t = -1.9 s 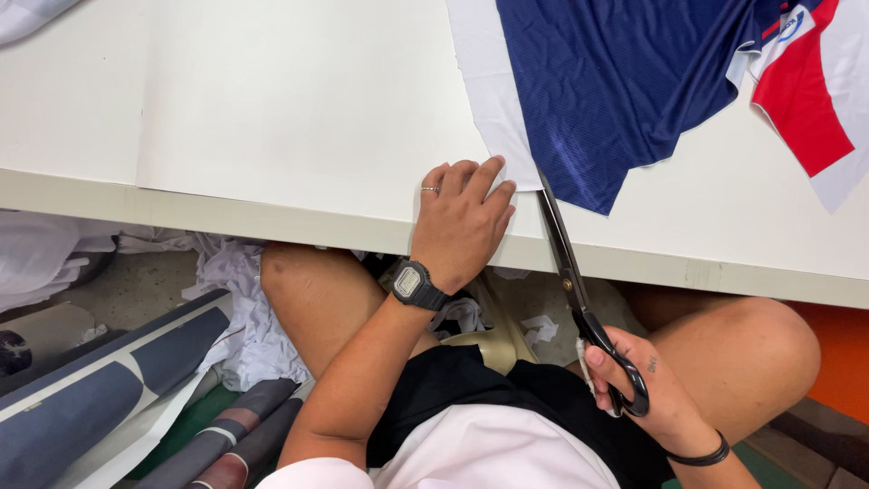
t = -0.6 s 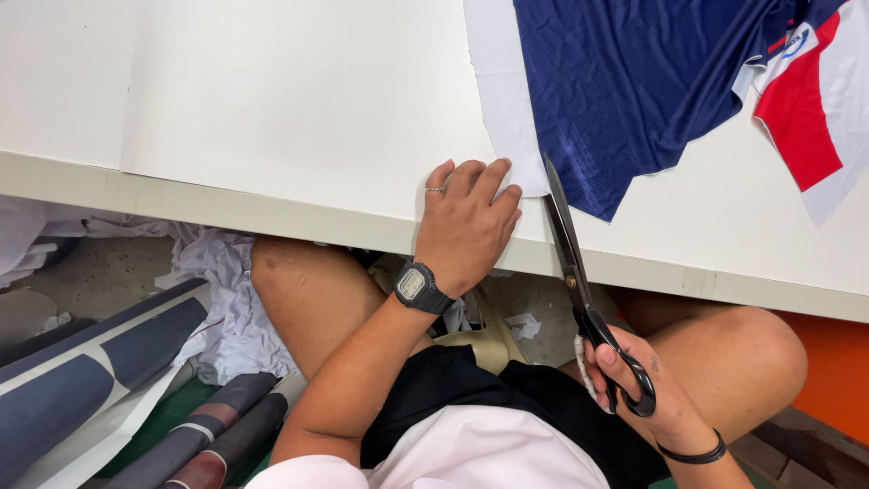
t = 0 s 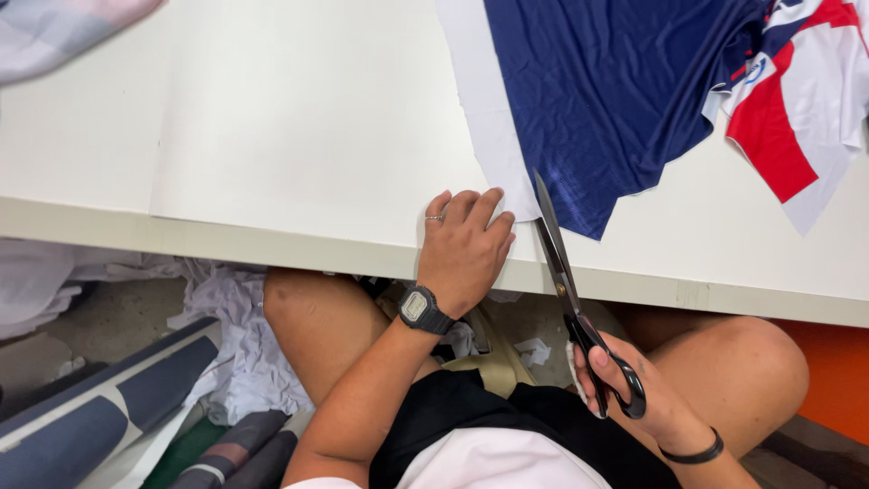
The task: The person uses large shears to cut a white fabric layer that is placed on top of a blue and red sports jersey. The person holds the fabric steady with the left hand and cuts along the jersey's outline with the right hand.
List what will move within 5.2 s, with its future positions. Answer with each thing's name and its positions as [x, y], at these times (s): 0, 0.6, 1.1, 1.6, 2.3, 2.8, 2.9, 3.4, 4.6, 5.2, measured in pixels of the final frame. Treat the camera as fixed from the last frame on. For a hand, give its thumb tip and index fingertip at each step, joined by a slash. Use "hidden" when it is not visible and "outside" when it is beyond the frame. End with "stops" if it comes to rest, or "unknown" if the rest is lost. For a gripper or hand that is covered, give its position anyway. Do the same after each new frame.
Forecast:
large black-handled shears: [566, 296] [559, 281] [554, 276] [546, 246] [545, 218] [538, 211] [538, 209] [535, 210] [523, 157] [520, 159]
right hand: [597, 346]/[579, 368] [578, 324]/[580, 357] [573, 319]/[566, 351] [562, 284]/[561, 321] [567, 253]/[561, 292] [559, 243]/[554, 281] [558, 243]/[553, 280] [554, 241]/[547, 281] [542, 185]/[538, 230] [532, 186]/[533, 231]

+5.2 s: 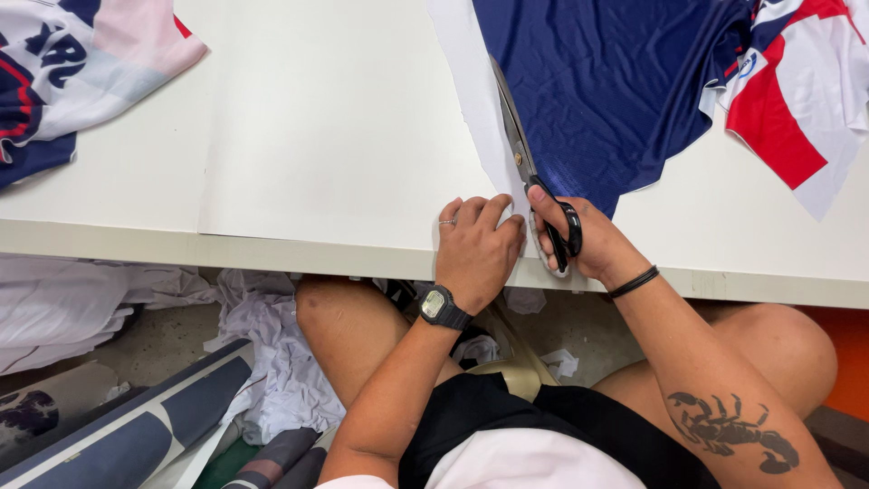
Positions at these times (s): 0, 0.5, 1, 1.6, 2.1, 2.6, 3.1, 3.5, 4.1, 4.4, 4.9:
large black-handled shears: [523, 163] [520, 144] [606, 172] [735, 170] [748, 158] [584, 222] [538, 212] [514, 186] [510, 182] [501, 158] [491, 147]
navy and red number 25 jersey panel with white fabric margin: [619, 82] [623, 70] [640, 44] [658, 82] [648, 54] [645, 41] [622, 59] [606, 58] stops
left hand: [518, 234]/[516, 222] [518, 234]/[518, 219] [512, 208]/[505, 176] [460, 160]/[454, 140] outside [478, 202]/[462, 157] [465, 200]/[455, 151] stops
right hand: [536, 186]/[542, 230] [531, 167]/[538, 210] [594, 230]/[620, 231] [715, 243]/[750, 231] [718, 234]/[744, 204] [627, 286]/[614, 292] [563, 249]/[559, 276] [539, 216]/[537, 248] [524, 215]/[536, 247] [526, 183]/[526, 222] [505, 172]/[515, 210]

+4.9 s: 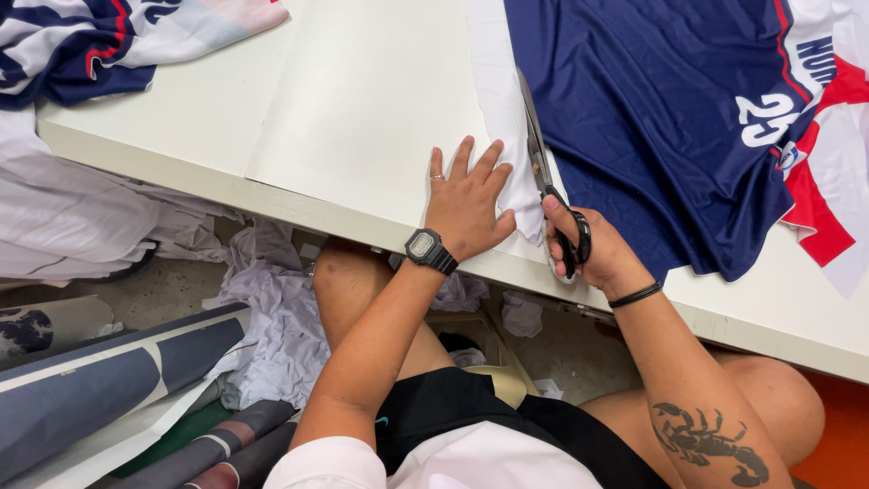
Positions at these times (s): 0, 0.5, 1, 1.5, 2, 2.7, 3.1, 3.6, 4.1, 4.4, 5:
large black-handled shears: [540, 173] [543, 164] [537, 152] [531, 125] [532, 114] [527, 92] [524, 85] [519, 84] [515, 61] [513, 51] [566, 100]
navy and red number 25 jersey panel with white fabric margin: [663, 111] [672, 113] [666, 123] [663, 122] [666, 120] [666, 112] [667, 112] [665, 111] [665, 99] [666, 97] [673, 88]
left hand: [505, 216]/[503, 168] [511, 117]/[498, 57] [506, 124]/[491, 67] [505, 124]/[488, 67] [507, 123]/[488, 66] [504, 127]/[487, 69] [505, 126]/[487, 68] [506, 125]/[488, 68] [505, 123]/[487, 65] [503, 122]/[487, 64] [495, 104]/[487, 67]
right hand: [549, 197]/[549, 235] [555, 184]/[544, 228] [542, 174]/[545, 214] [543, 138]/[538, 185] [542, 129]/[539, 176] [540, 99]/[537, 153] [533, 93]/[533, 146] [523, 93]/[528, 142] [527, 59]/[524, 117] [523, 50]/[523, 106] [564, 161]/[584, 186]

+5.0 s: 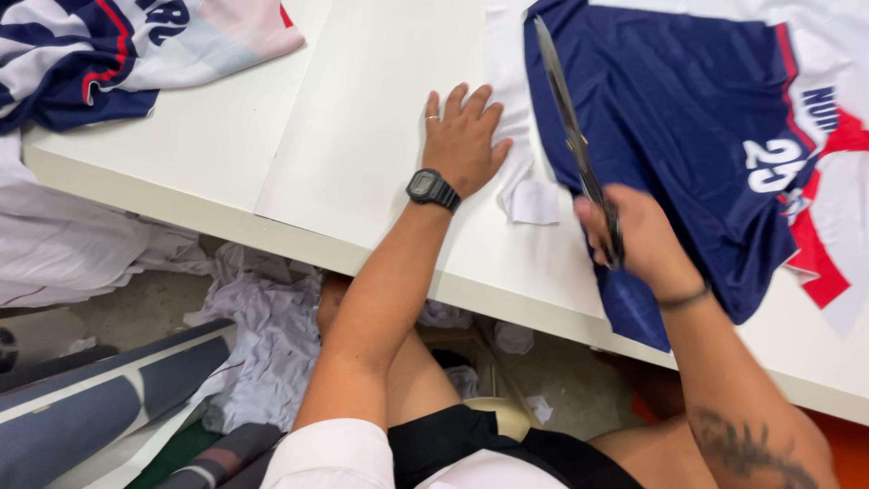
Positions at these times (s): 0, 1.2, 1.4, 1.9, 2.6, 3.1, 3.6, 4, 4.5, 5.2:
large black-handled shears: [577, 145] outside outside [856, 233] [708, 355] [638, 346] [636, 319] [636, 319] [631, 308] [621, 298]
navy and red number 25 jersey panel with white fabric margin: [679, 136] [839, 254] [835, 252] [739, 167] [733, 143] [685, 156] [680, 161] [680, 160] [681, 154] [678, 153]
left hand: [506, 144]/[498, 108] [602, 297]/[591, 267] [666, 254]/[659, 233] [665, 45]/[643, 17] [537, 288]/[532, 247] [549, 287]/[545, 254] stops
right hand: [575, 204]/[594, 227] [834, 321]/outside [834, 311]/outside [812, 287]/[849, 295] [751, 422]/[719, 413] [681, 406]/[671, 418] [678, 367]/[671, 387] [670, 366]/[681, 390] [672, 352]/[675, 375] [655, 339]/[662, 365]

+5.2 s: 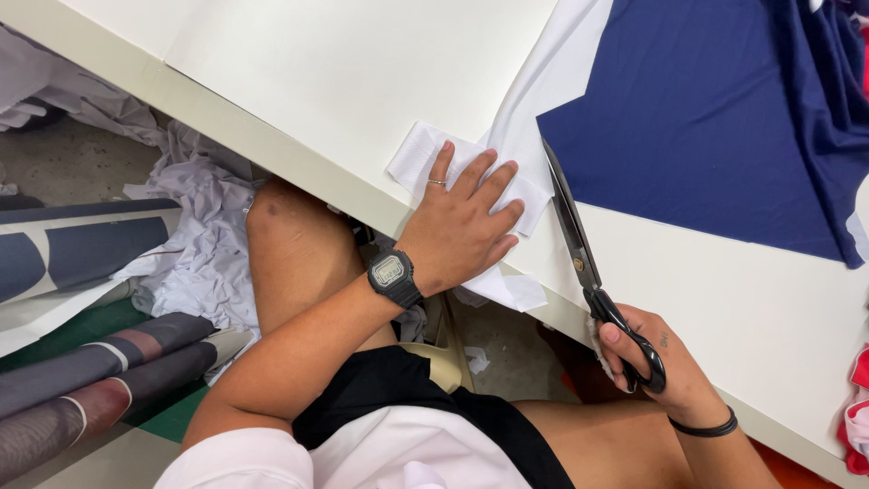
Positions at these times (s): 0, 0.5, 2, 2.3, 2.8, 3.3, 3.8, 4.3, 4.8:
large black-handled shears: [584, 268] [578, 247] [754, 158] [754, 171] hidden hidden hidden [675, 188] [632, 250]
navy and red number 25 jersey panel with white fabric margin: [706, 115] [706, 114] [693, 95] [706, 109] [577, 200] outside [649, 90] [708, 90] [664, 138]
left hand: [511, 240]/[516, 206] [511, 243]/[514, 210] [409, 120]/[410, 106] [416, 114]/[432, 94] [187, 149]/[271, 163] unknown
right hand: [602, 319]/[600, 344] [605, 300]/[595, 326] [735, 220]/[766, 211] [728, 180]/[732, 187] [661, 95]/[679, 97] [673, 93]/[703, 91] [699, 148]/[736, 150] [647, 249]/[681, 241] [639, 316]/[659, 293]

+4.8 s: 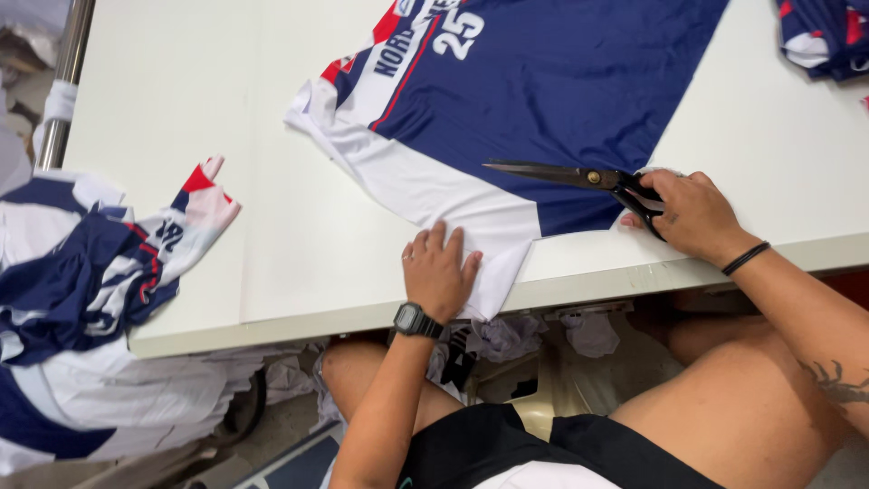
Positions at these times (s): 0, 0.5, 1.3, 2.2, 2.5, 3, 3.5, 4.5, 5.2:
large black-handled shears: [593, 178] [640, 306] [587, 331] [583, 322] [580, 320] [572, 306] [571, 296] [673, 211] [621, 154]
navy and red number 25 jersey panel with white fabric margin: [523, 109] [517, 100] [516, 144] [515, 154] [515, 156] [513, 152] [514, 154] [511, 124] [530, 58]
left hand: [480, 253]/[460, 228] [537, 280]/[526, 245] [542, 262]/[531, 236] [542, 259]/[531, 233] [542, 258]/[530, 233] [540, 258]/[529, 235] [541, 257]/[530, 233] [525, 249]/[516, 236] [372, 113]/[348, 101]
right hand: [644, 215]/[644, 186] [655, 379]/[646, 375] [595, 389]/[589, 406] [583, 371]/[581, 392] [578, 369]/[579, 398] [576, 356]/[571, 384] [574, 342]/[572, 372] [673, 293]/[711, 277] [662, 201]/[682, 152]

